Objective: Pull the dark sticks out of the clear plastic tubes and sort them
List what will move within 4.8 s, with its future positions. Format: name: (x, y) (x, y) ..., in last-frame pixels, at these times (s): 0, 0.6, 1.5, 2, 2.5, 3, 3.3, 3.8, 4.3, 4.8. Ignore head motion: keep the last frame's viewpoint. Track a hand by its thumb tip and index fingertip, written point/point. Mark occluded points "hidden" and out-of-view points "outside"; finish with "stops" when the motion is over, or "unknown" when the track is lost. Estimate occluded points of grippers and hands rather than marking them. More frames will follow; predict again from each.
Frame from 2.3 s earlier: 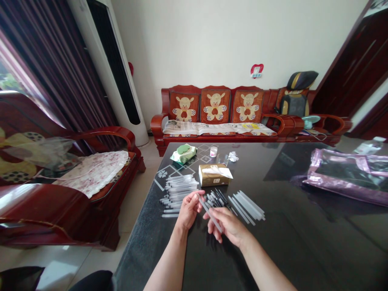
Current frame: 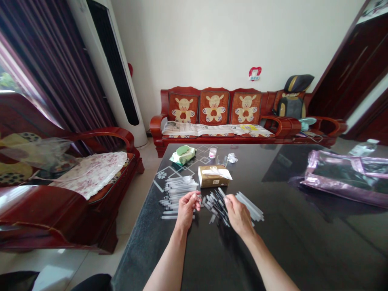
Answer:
clear plastic tube: (227, 201) (246, 209) hidden hidden hidden hidden hidden hidden hidden hidden
clear plastic tube: (175, 213) (175, 213) (175, 213) (175, 213) (176, 220) (204, 199) stops
left hand: (196, 195)/(200, 193) (206, 204)/(207, 200) (217, 195)/(215, 191) (193, 207)/(195, 211) (192, 209)/(193, 210) (195, 186)/(196, 189) (198, 190)/(198, 189) (203, 192)/(206, 194) stops
right hand: (228, 199)/(226, 202) (243, 206)/(244, 210) (238, 205)/(239, 208) (234, 203)/(235, 208) (233, 203)/(233, 208) (215, 207)/(212, 216) (214, 208)/(212, 218) (214, 206)/(211, 216) (211, 209)/(213, 215) (211, 208)/(213, 214)

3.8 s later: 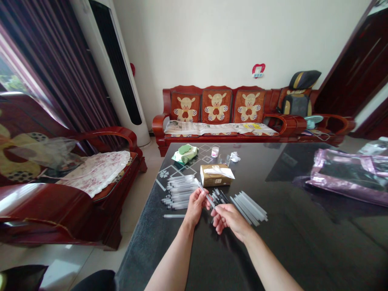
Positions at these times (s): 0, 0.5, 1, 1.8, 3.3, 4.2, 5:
clear plastic tube: (207, 196) (206, 196) (206, 196) (204, 195) (200, 193) (196, 189) (214, 205)
thin dark stick: hidden hidden hidden (213, 206) (226, 209) hidden hidden
left hand: (205, 191)/(208, 193) (205, 192)/(207, 194) (204, 192)/(206, 194) (203, 191)/(205, 193) (202, 190)/(203, 192) (193, 187)/(194, 187) (201, 191)/(205, 190)
right hand: (216, 206)/(213, 215) (213, 208)/(215, 214) (213, 207)/(215, 214) (213, 205)/(214, 211) (227, 207)/(228, 212) unknown

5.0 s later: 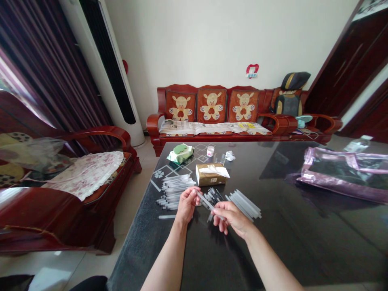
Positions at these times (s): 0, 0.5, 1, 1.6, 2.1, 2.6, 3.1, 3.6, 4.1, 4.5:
clear plastic tube: (209, 205) (208, 202) (206, 202) (207, 208) (221, 197) (244, 203) hidden hidden hidden hidden
clear plastic tube: (171, 217) (171, 217) (171, 217) (171, 217) (171, 217) (171, 217) (171, 217) (171, 217) (199, 202) (200, 198)
left hand: (197, 191)/(201, 189) (201, 193)/(203, 194) (201, 193)/(203, 193) (200, 194)/(205, 196) (192, 188)/(196, 189) (208, 198)/(208, 197) (205, 197)/(207, 190) (189, 206)/(193, 208) (201, 203)/(199, 201) (195, 185)/(194, 185)
right hand: (214, 207)/(211, 214) (210, 205)/(212, 215) (209, 204)/(208, 215) (208, 204)/(205, 216) (222, 197)/(221, 203) (240, 200)/(242, 204) (235, 199)/(234, 200) (227, 201)/(226, 204) (212, 206)/(209, 210) (211, 208)/(209, 215)

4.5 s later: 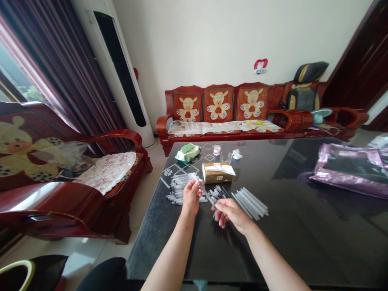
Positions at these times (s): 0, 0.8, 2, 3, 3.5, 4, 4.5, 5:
clear plastic tube: (205, 192) (209, 194) (211, 195) (210, 195) (210, 195) (200, 192) (207, 195) (197, 188)
thin dark stick: hidden hidden hidden hidden (215, 201) (228, 199) hidden hidden
left hand: (200, 182)/(200, 182) (206, 184)/(208, 187) (206, 184)/(208, 186) (206, 183)/(208, 186) (206, 184)/(209, 187) (202, 184)/(204, 187) (204, 186)/(206, 188) (199, 183)/(201, 185)
right hand: (215, 203)/(214, 210) (217, 201)/(214, 208) (218, 200)/(216, 205) (217, 200)/(216, 204) (217, 200)/(215, 207) (228, 201)/(230, 207) (217, 200)/(217, 209) (226, 210)/(227, 214)

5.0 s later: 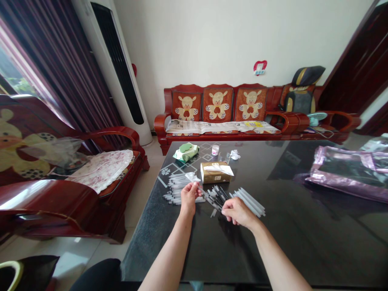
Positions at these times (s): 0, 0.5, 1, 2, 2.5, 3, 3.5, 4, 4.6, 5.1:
clear plastic tube: (195, 188) (192, 188) (203, 187) (214, 196) (219, 204) (217, 199) stops
left hand: (197, 183)/(199, 185) (193, 182)/(195, 184) (205, 187)/(207, 187) (214, 192)/(215, 190) (211, 187)/(214, 187) stops

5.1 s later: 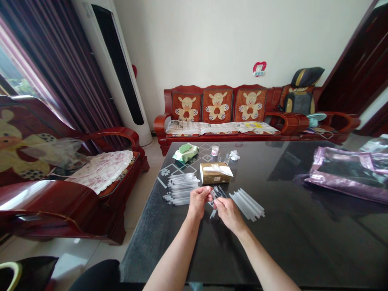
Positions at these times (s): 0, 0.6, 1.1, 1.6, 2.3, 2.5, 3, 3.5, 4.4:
clear plastic tube: (215, 198) (216, 200) (238, 197) (247, 200) hidden hidden hidden hidden hidden
clear plastic tube: hidden hidden hidden hidden (187, 202) (187, 202) (182, 184) (199, 195) (199, 192)
left hand: (211, 187)/(213, 190) (212, 188)/(214, 190) (210, 189)/(208, 190) (216, 200)/(216, 194) (193, 200)/(196, 198) (193, 200)/(195, 197) (189, 182)/(190, 181) (194, 189)/(195, 187) (199, 191)/(201, 193)
right hand: (216, 200)/(215, 210) (217, 200)/(215, 209) (237, 194)/(236, 196) (248, 197)/(249, 201) (244, 196)/(244, 195) (240, 195)/(239, 195) (220, 198)/(219, 202) (212, 202)/(211, 212) (209, 204)/(211, 211)

